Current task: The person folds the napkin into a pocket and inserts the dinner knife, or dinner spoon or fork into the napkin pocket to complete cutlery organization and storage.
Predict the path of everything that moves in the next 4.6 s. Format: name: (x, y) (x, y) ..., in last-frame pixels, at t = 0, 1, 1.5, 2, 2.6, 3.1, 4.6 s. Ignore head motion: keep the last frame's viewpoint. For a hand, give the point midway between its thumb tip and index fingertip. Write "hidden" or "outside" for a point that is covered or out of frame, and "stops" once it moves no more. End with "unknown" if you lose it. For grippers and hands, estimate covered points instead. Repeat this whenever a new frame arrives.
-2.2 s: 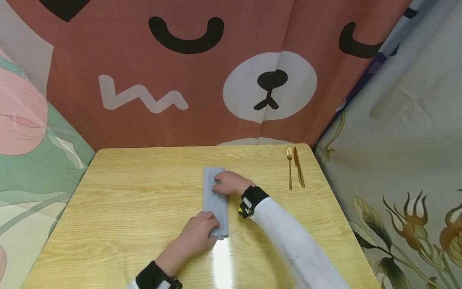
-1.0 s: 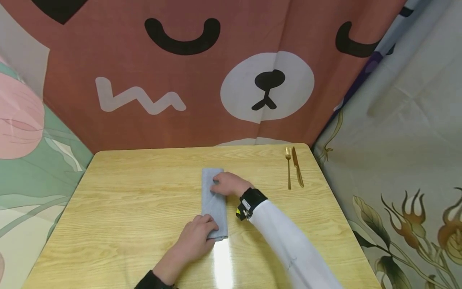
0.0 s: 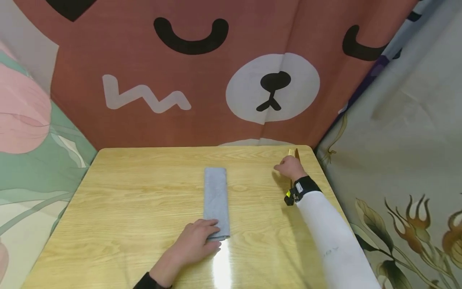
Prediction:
gold fork: (291, 155) (290, 160) (284, 169) (284, 170) (244, 165) (224, 166) (218, 175)
left hand: (222, 237) (222, 237) (223, 238) (223, 232) (231, 188) (235, 191) (230, 195)
right hand: (280, 170) (292, 173) (289, 180) (285, 175) (246, 171) (227, 174) (222, 157)

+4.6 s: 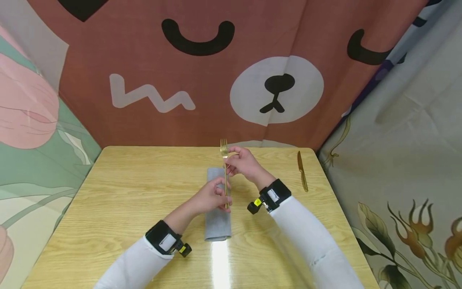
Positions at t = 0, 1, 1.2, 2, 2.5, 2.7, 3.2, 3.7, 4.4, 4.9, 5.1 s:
gold fork: (225, 173) (226, 175) (228, 175) (222, 156) (217, 164) (217, 166) (218, 174) (216, 180) (215, 188) stops
left hand: (233, 195) (231, 192) (232, 201) (228, 228) stops
right hand: (225, 157) (226, 160) (227, 158) (222, 142) (219, 150) (219, 153) (218, 163) (217, 171) (216, 180) (215, 184) (215, 186)

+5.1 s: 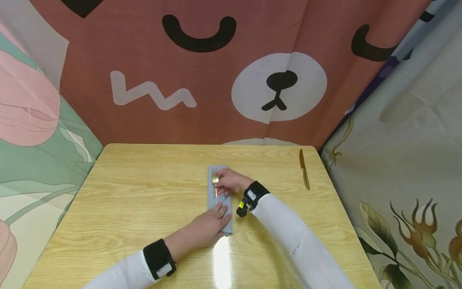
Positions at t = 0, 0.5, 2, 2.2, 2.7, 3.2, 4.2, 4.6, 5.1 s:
right hand: (217, 184) (218, 186) (219, 186) (219, 186) (220, 187) (248, 180) (310, 172) (307, 176) (304, 178)

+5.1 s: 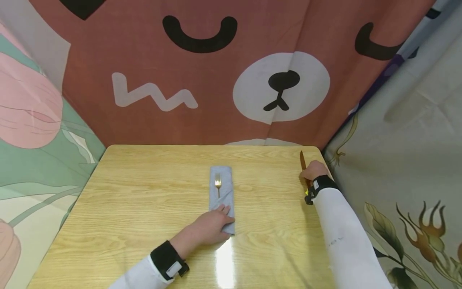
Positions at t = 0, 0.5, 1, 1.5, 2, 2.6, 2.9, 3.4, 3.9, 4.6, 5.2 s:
gold dinner knife: (305, 170) (305, 171) (306, 171) (306, 170) (309, 169) (283, 155) (255, 154) (239, 153) (238, 154) (240, 159) (236, 164)
left hand: (234, 228) (234, 229) (234, 229) (234, 228) (234, 229) (239, 216) (243, 182) (242, 174) (241, 174) (243, 176) (242, 181)
right hand: (307, 179) (307, 179) (307, 181) (308, 180) (310, 177) (282, 157) (256, 157) (238, 160) (237, 157) (240, 152) (236, 153)

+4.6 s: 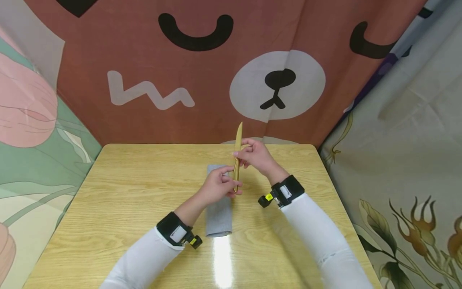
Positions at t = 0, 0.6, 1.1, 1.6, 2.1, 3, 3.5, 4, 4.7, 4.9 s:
gold dinner knife: (237, 157) (233, 162) (232, 164) (231, 167) (230, 169) (227, 151) (226, 159) stops
left hand: (239, 174) (238, 179) (237, 182) (237, 182) (235, 184) (231, 225) stops
right hand: (236, 150) (232, 151) (231, 146) (231, 146) (230, 149) (229, 133) (228, 142) (228, 148) stops

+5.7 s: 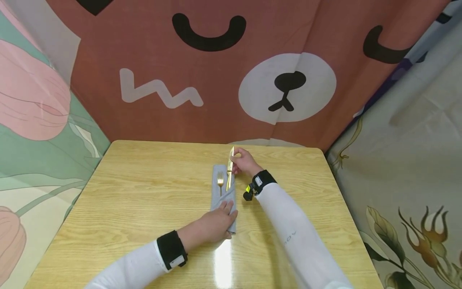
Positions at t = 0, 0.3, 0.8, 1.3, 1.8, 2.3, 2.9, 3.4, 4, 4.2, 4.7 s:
gold dinner knife: (230, 171) (229, 174) (229, 179) (228, 183) (227, 186) stops
right hand: (233, 157) (231, 160) (232, 165) (231, 169) (231, 176) (231, 178) stops

